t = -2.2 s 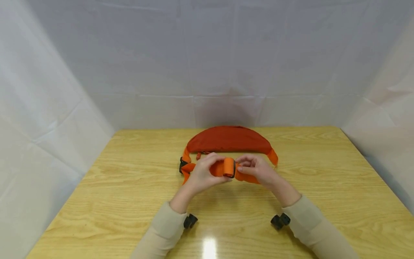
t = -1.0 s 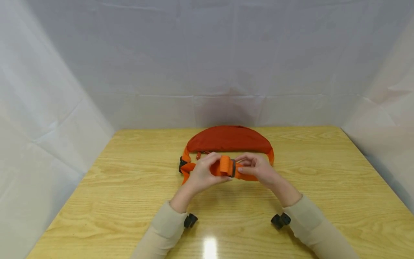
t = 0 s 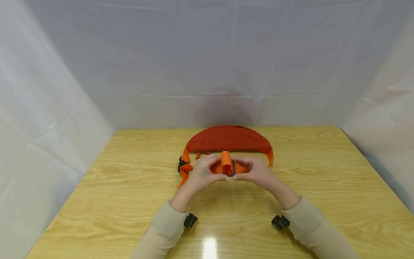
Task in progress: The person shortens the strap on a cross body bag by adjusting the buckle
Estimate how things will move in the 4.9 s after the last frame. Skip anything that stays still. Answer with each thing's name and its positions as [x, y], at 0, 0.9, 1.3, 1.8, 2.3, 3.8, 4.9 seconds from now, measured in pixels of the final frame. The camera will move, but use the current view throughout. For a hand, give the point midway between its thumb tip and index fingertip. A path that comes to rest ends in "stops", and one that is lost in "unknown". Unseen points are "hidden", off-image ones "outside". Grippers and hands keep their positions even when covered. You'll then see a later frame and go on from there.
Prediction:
left hand: [223, 169] [222, 168] [220, 168] [217, 167] [209, 168] [195, 170] [222, 168]

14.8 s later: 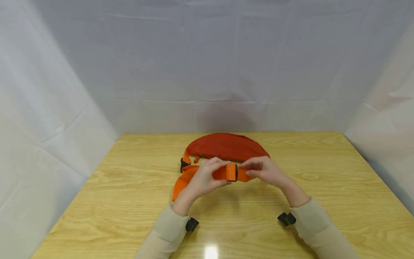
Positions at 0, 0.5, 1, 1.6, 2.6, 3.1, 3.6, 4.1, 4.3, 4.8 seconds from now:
left hand: [225, 172] [227, 172] [226, 173] [226, 174] [221, 171] [219, 170] [215, 166] [201, 165] [192, 163] [186, 164]

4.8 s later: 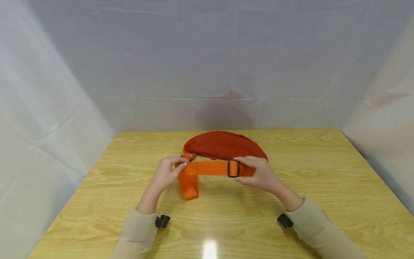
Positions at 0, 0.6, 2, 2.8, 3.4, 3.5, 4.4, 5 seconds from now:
left hand: [184, 162] [205, 165] [224, 169] stops

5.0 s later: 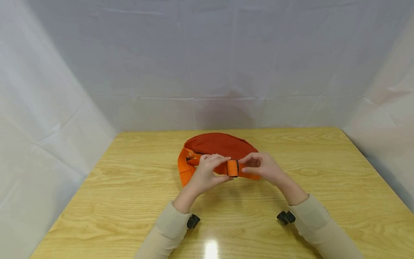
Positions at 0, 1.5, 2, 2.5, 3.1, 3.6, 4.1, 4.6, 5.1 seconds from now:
left hand: [225, 168] [226, 171] [226, 171] [227, 171] [226, 170] [225, 170] [222, 167] [219, 167] [209, 168]

